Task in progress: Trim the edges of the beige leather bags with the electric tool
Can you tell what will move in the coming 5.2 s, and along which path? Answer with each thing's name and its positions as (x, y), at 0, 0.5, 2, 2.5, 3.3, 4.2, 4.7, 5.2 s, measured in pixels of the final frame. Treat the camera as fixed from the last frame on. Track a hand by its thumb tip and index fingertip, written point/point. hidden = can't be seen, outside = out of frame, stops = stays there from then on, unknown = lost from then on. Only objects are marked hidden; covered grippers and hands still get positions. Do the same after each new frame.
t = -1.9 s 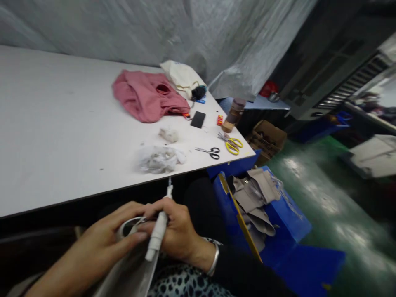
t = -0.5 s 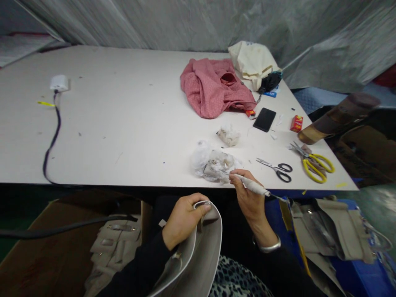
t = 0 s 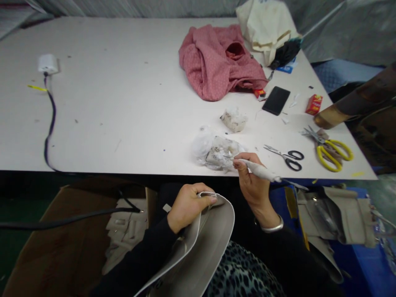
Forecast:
white wrapped pen-shaped tool: (260, 171) (262, 184) (237, 158) (250, 172) (255, 231) (270, 236) (266, 254) (214, 213)
beige leather bag: (195, 252) (198, 258) (199, 242) (200, 246) (203, 254) (174, 267) (167, 220) (169, 226)
left hand: (217, 198)/(217, 199) (224, 203)/(223, 203) (213, 189)/(208, 190) (217, 194)/(212, 193) (219, 197)/(212, 196) (168, 181)/(164, 181) (122, 229)/(122, 225) (128, 232)/(128, 233)
right hand: (235, 160)/(234, 162) (239, 183)/(235, 192) (223, 153)/(225, 160) (230, 173)/(227, 185) (228, 215)/(227, 214) (254, 218)/(250, 213) (246, 238)/(248, 232) (203, 211)/(205, 203)

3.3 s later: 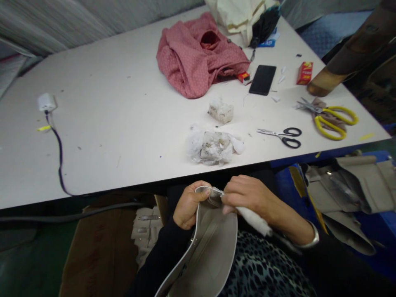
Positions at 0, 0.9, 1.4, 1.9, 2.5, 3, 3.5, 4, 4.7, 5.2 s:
white wrapped pen-shaped tool: (252, 219) (266, 221) (265, 239) (213, 207) (211, 206) (217, 213) (215, 261) (207, 229) (250, 168) (248, 154)
beige leather bag: (207, 247) (180, 263) (169, 222) (172, 227) (171, 221) (162, 227) outside (152, 293) (163, 260) (192, 245)
left hand: (215, 191)/(210, 192) (158, 186)/(157, 187) (128, 237)/(129, 233) (134, 239)/(136, 240) (137, 235)/(139, 236) (128, 240)/(128, 248) outside (186, 230)/(197, 210) (191, 194)/(188, 193) (206, 197)/(204, 196)
right hand: (224, 208)/(225, 206) (246, 206)/(244, 202) (243, 226)/(246, 220) (203, 208)/(203, 200) (204, 204)/(206, 198) (199, 209)/(212, 202) (178, 262)/(202, 243) (183, 220)/(196, 218) (226, 159)/(228, 157) (225, 152)/(225, 151)

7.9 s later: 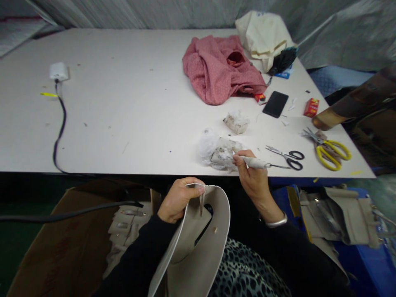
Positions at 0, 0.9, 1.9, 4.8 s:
white wrapped pen-shaped tool: (254, 163) (253, 180) (254, 186) (160, 180)
beige leather bag: (195, 243) (199, 249) (201, 257) hidden
left hand: (209, 189)/(204, 189) (214, 194)/(207, 193) (215, 198)/(211, 200) (148, 210)/(149, 210)
right hand: (236, 157)/(235, 159) (230, 180)/(226, 188) (236, 182)/(228, 187) (150, 180)/(150, 168)

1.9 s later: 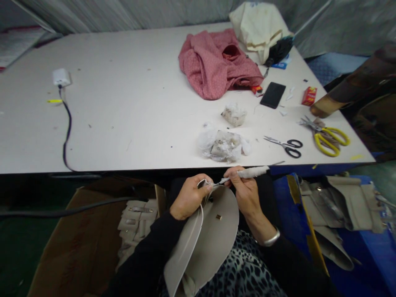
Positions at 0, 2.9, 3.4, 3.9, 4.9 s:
white wrapped pen-shaped tool: (251, 172) (163, 173) (159, 172) (160, 172) (158, 255)
beige leather bag: hidden hidden hidden (155, 210) (135, 279)
left hand: (215, 186)/(212, 189) (154, 205)/(155, 205) (162, 193)/(160, 192) (153, 210)/(153, 211) (80, 237)/(108, 235)
right hand: (234, 169)/(227, 176) (154, 175)/(153, 164) (154, 174)/(153, 168) (154, 175)/(153, 168) (143, 255)/(124, 236)

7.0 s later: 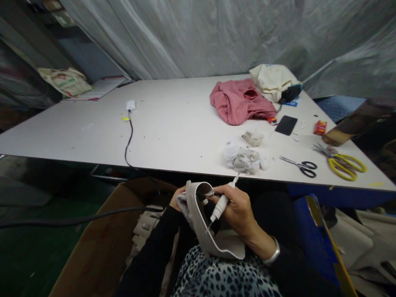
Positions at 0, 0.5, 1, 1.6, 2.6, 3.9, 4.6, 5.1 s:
white wrapped pen-shaped tool: (222, 204) (220, 195) (242, 191) (278, 169) (271, 161) (265, 168) (280, 166) (263, 164)
beige leather bag: (207, 224) (212, 227) (220, 211) (236, 198) (236, 200) (234, 199) (231, 198) (231, 196)
left hand: (195, 185)/(197, 190) (208, 197)/(213, 177) (218, 183)/(219, 185) (233, 170)/(232, 172) (238, 172)/(237, 173) (237, 174)/(236, 175) (227, 168)/(225, 169) (227, 168)/(225, 170)
right hand: (209, 197)/(211, 194) (210, 190)/(209, 188) (232, 183)/(227, 175) (261, 160)/(259, 161) (255, 155)/(254, 158) (247, 165)/(244, 171) (263, 159)/(259, 161) (250, 158)/(250, 160)

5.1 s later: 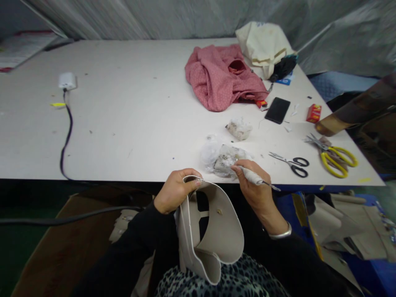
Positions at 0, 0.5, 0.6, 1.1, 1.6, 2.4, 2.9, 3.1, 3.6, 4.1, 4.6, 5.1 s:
white wrapped pen-shaped tool: (251, 176) (256, 184) (254, 185) (248, 199) (249, 237) (208, 228) (208, 234) (209, 233) (211, 233) (214, 241) (217, 240) (217, 245)
beige leather bag: (209, 227) (210, 231) (210, 231) (209, 230) (207, 233) (203, 272) (198, 280) (197, 280) (200, 287) (200, 292) (201, 291) (197, 292)
left hand: (203, 182)/(202, 183) (208, 186)/(206, 186) (208, 186)/(207, 186) (206, 186)/(205, 186) (206, 186)/(204, 186) (196, 215)/(194, 214) (192, 231)/(193, 228) (194, 227)/(195, 219) (199, 235)/(200, 219) (198, 233)/(204, 210) (198, 232)/(202, 211) (198, 234)/(206, 223)
right hand: (235, 167)/(234, 168) (230, 181)/(225, 184) (228, 181)/(224, 184) (219, 194)/(214, 193) (232, 219)/(218, 207) (191, 220)/(199, 218) (192, 227)/(195, 227) (192, 225)/(194, 222) (201, 221)/(199, 223) (199, 233)/(199, 230) (199, 234)/(201, 225) (200, 234)/(200, 234)

